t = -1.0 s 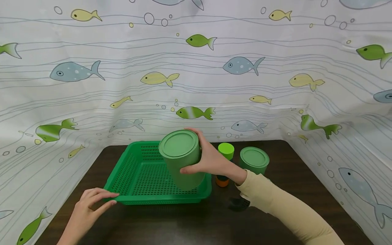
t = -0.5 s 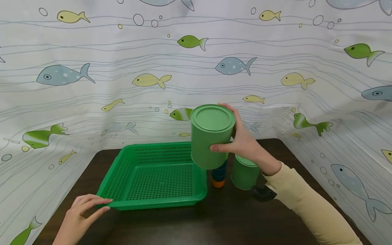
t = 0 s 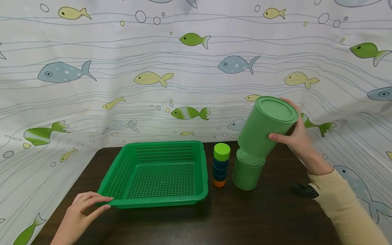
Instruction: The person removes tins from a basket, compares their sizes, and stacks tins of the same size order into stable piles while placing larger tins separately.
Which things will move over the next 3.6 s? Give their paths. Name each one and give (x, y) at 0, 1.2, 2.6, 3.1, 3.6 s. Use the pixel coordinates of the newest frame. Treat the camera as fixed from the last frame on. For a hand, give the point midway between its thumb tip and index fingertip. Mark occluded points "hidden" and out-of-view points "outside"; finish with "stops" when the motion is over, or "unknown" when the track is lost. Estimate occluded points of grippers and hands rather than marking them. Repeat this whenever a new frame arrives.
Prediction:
green lidded tin: (266, 127) (284, 147) (278, 165) stops
right hand: (273, 116) (291, 140) (284, 160) stops

